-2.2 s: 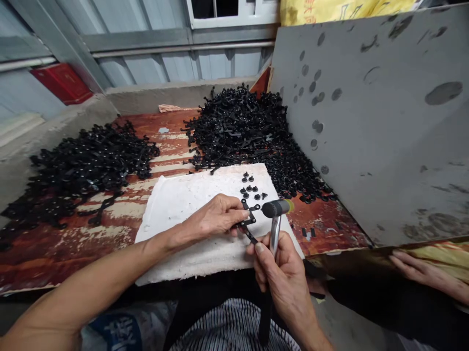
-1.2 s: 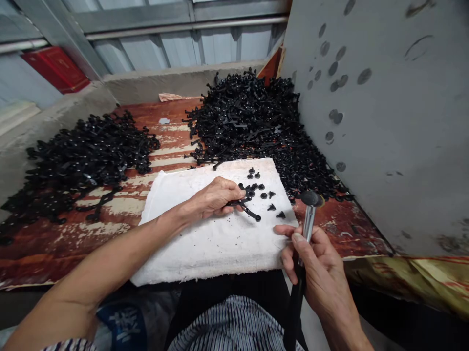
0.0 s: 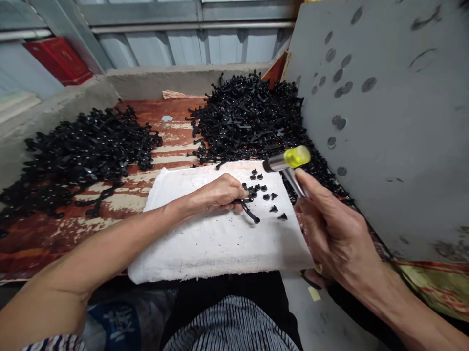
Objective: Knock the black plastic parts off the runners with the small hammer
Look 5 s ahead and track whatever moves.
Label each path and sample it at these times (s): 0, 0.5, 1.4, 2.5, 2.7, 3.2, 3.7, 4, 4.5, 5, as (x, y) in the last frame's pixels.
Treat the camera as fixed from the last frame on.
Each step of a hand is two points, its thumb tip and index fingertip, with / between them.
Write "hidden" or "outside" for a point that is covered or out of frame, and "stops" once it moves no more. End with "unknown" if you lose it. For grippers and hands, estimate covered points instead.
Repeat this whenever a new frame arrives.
small hammer with yellow and black tips: (302, 198) (289, 202) (284, 208) (304, 239) (305, 240) (304, 240) (304, 239) (297, 219) (299, 191) (290, 196)
black plastic branched runner: (245, 206) (244, 208) (246, 208) (234, 189) stops
left hand: (247, 194)/(242, 201) (246, 198)/(242, 203) (254, 201)/(244, 197) (242, 185)/(242, 187) stops
right hand: (298, 205)/(287, 171) (291, 214)/(272, 190) (262, 188)/(265, 198) (287, 217)/(288, 231) (290, 217)/(287, 230) (289, 218)/(285, 230) (289, 218)/(286, 229) (293, 213)/(283, 204) (293, 196)/(279, 167) (283, 202)/(265, 180)

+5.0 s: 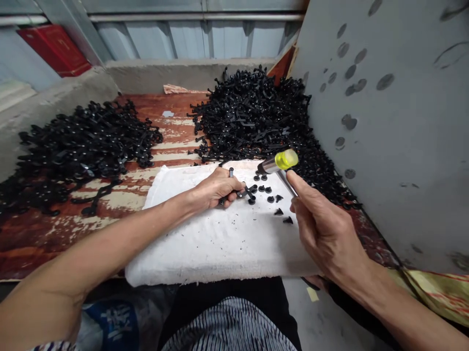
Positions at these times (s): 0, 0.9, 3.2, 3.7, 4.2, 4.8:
small hammer with yellow and black tips: (297, 199) (316, 251) hidden (295, 195) (286, 196) (300, 207)
black plastic branched runner: (235, 190) (255, 205) (249, 202) (247, 200) (245, 200) (256, 199)
left hand: (245, 185)/(243, 187) (262, 190)/(246, 199) (254, 188)/(243, 193) (252, 189)/(243, 195) (250, 190)/(243, 194) (250, 182)/(239, 190)
right hand: (289, 205)/(271, 181) (311, 223)/(305, 203) unknown

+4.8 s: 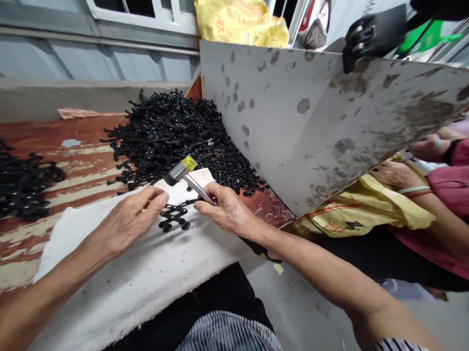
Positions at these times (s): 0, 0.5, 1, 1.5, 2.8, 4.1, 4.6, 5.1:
small hammer with yellow and black tips: (216, 207) (212, 217) (238, 229) (237, 229) (231, 190) (243, 203) (250, 206) (250, 204)
black plastic branched runner: (177, 214) (173, 225) (194, 210) (197, 211) (197, 210) hidden hidden hidden
left hand: (170, 199)/(165, 210) (184, 202)/(180, 217) (190, 204)/(183, 213) (194, 204)/(188, 212) (192, 205)/(184, 213) unknown
right hand: (197, 204)/(206, 204) (200, 215)/(204, 219) (220, 212)/(229, 220) (221, 211)/(229, 218) (227, 197)/(211, 176) (227, 197)/(233, 191) (234, 185)/(232, 188) (233, 186)/(230, 186)

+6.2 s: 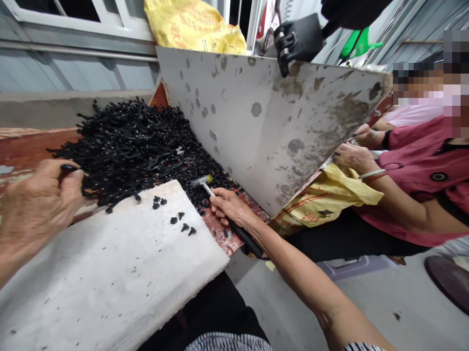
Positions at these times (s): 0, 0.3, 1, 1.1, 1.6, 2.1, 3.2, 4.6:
small hammer with yellow and black tips: (224, 212) (224, 211) (224, 215) (224, 216) (220, 217) (219, 216) (178, 247) (205, 240)
black plastic branched runner: (71, 173) (102, 197) (115, 230) (117, 236) (130, 244) (132, 234) (128, 280) (137, 240)
left hand: (82, 173)/(80, 170) (98, 183)/(102, 187) unknown
right hand: (209, 199)/(210, 197) (209, 199)/(210, 197) (207, 201)/(208, 198) (205, 203)/(207, 199) (201, 206)/(206, 201) (200, 206)/(206, 201) (154, 252)/(157, 245) (181, 227)/(193, 222)

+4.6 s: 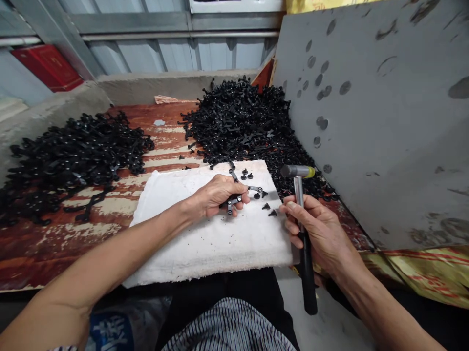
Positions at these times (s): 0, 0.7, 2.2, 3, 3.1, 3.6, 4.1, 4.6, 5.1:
small hammer with yellow and black tips: (303, 226) (302, 232) (285, 201) (285, 204) (294, 205) (290, 205) (296, 202) stops
black plastic branched runner: (236, 196) (237, 195) (235, 196) (235, 198) (234, 196) (241, 205) (249, 195) stops
left hand: (250, 191)/(247, 197) (250, 191)/(246, 197) (246, 194)/(247, 198) (246, 192)/(245, 197) (242, 188)/(240, 192) (246, 201)/(243, 203) (257, 191)/(250, 198) stops
right hand: (284, 202)/(286, 203) (285, 209)/(286, 208) (293, 209)/(278, 183) (290, 212)/(273, 189) (295, 211)/(280, 186) (291, 206)/(277, 186) (291, 199)/(282, 185) stops

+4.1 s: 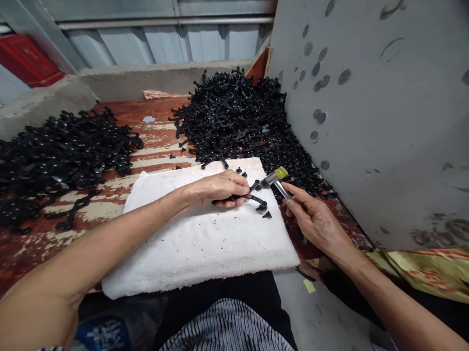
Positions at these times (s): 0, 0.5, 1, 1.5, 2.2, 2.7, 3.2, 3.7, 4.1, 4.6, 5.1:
small hammer with yellow and black tips: (292, 203) (292, 203) (292, 202) (296, 199) (297, 196) (292, 214) (307, 214) (294, 238) (284, 229) (294, 225) (296, 231)
black plastic branched runner: (242, 197) (245, 197) (246, 196) (248, 196) (248, 199) (267, 218) (263, 195) (242, 215) (244, 245) (237, 225) (231, 220)
left hand: (251, 192)/(242, 200) (252, 193)/(245, 201) (251, 193)/(246, 200) (251, 194)/(247, 200) (250, 196)/(245, 202) (262, 213)/(252, 221) (260, 197)/(259, 204) (261, 202)/(250, 211) (269, 236)/(253, 247) (247, 213)/(240, 227) (243, 208)/(237, 221)
right hand: (287, 200)/(278, 184) (287, 199)/(278, 184) (288, 199)/(278, 184) (295, 198)/(282, 178) (294, 199)/(281, 174) (273, 203)/(278, 204) (290, 197)/(296, 203) (275, 218)/(280, 226) (262, 213)/(269, 220) (273, 209)/(271, 210) (277, 213)/(280, 212)

